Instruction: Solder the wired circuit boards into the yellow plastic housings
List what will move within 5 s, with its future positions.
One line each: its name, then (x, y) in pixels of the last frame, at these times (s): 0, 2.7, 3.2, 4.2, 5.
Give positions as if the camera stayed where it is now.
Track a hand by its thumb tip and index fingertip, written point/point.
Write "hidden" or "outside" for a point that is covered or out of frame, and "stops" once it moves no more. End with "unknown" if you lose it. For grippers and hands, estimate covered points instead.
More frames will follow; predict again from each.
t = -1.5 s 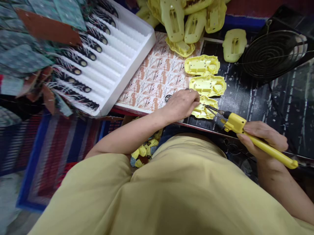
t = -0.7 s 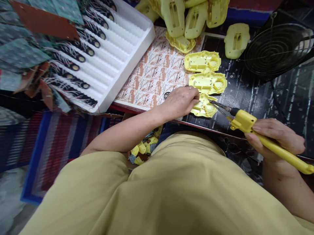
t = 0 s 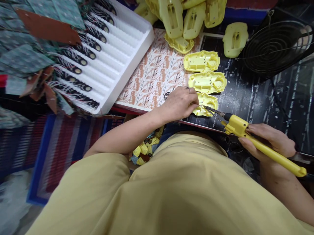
yellow soldering gun: (250, 136) hidden (234, 85) (269, 127) (258, 127)
yellow plastic housing: (204, 104) (199, 110) stops
yellow plastic housing: (207, 82) (207, 82) (210, 90) (213, 95) (214, 95)
left hand: (194, 103)/(196, 106) outside/(35, 82) (201, 87)/(201, 87) (206, 94)/(208, 96) (205, 93)/(207, 96)

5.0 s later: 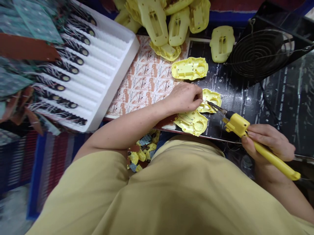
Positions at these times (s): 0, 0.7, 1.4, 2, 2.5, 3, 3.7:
yellow soldering gun: (249, 135) (261, 131) (253, 123) (264, 120) (256, 120) (267, 123) (263, 120)
right hand: (238, 131)/(243, 139) (247, 130)/(265, 120) (242, 123)/(249, 121) (253, 121)/(266, 119) (245, 124)/(252, 120) (262, 123)/(272, 113) (260, 119)/(264, 120)

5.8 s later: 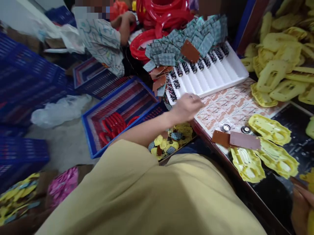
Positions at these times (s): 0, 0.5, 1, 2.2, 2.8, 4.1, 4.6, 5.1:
yellow plastic housing: (269, 129) (269, 129) (269, 129) (269, 128) (269, 141) (268, 141) stops
wired circuit board: (161, 90) (162, 86) (226, 113) (238, 113) (249, 110) (251, 111) stops
left hand: (200, 108)/(202, 109) (176, 70)/(171, 75) (247, 90)/(251, 94) (265, 122)/(265, 123) (265, 131)/(268, 136) (267, 131)/(266, 133) (267, 132)/(266, 134) (262, 133)/(262, 135)

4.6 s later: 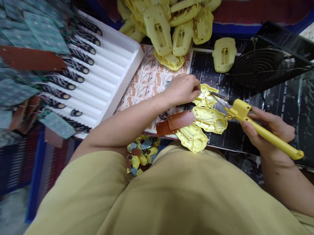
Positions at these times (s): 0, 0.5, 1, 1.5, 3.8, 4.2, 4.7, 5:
yellow soldering gun: (251, 121) (244, 125) (239, 127) (249, 120) (271, 131) outside (306, 131) (299, 129)
yellow plastic housing: (224, 54) (224, 54) (224, 54) (224, 54) (224, 54) (223, 55) (209, 69) (209, 69)
left hand: (195, 92)/(197, 93) (192, 96)/(195, 97) (193, 96)/(195, 97) (191, 95)/(196, 91) (152, 164)/(158, 161) (200, 69)/(225, 50) (199, 49)/(206, 51) (206, 25)/outside
right hand: (236, 122)/(250, 109) (230, 127)/(238, 124) (227, 126)/(235, 129) (236, 125)/(264, 110) (270, 151)/(287, 129) (284, 137)/outside (285, 138)/(311, 129) (281, 133)/(300, 118)

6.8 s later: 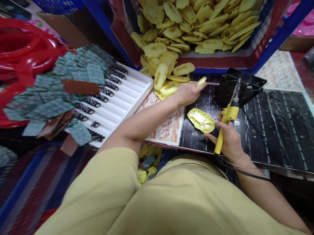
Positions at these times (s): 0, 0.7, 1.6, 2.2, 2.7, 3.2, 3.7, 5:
yellow soldering gun: (227, 119) (222, 129) (223, 122) (228, 127) (233, 132) (206, 128) (204, 136) hidden
yellow plastic housing: (201, 82) (196, 118) stops
yellow plastic housing: (201, 120) (200, 138) (195, 139) (193, 144) (193, 144) (193, 144) (193, 144) (201, 134)
yellow plastic housing: (181, 97) (179, 104) (193, 103) stops
wired circuit board: (80, 133) (80, 133) (80, 133) (82, 134) (79, 113) (185, 133) (189, 141) hidden
left hand: (197, 91)/(203, 84) (175, 114)/(177, 104) (184, 116)/(185, 110) (75, 129)/(85, 120) (59, 93)/(71, 101) (174, 121)/(179, 120) (187, 122)/(194, 121) (193, 131)/(196, 133)
right hand: (204, 133)/(211, 124) (207, 146)/(208, 132) (210, 131)/(212, 122) unknown

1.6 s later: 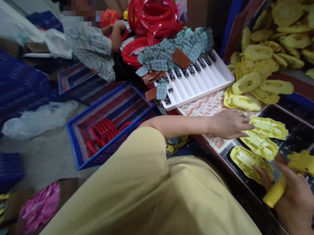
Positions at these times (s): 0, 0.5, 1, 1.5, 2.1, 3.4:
yellow soldering gun: (292, 173) (297, 183) (302, 195) (287, 167) (280, 172) hidden
wired circuit board: (161, 91) (162, 91) (183, 79) (250, 151) (246, 160) hidden
left hand: (248, 133)/(249, 128) (162, 85)/(168, 83) (184, 58)/(181, 67) (253, 134)/(249, 135) (261, 144)/(263, 147) (243, 152)/(243, 155)

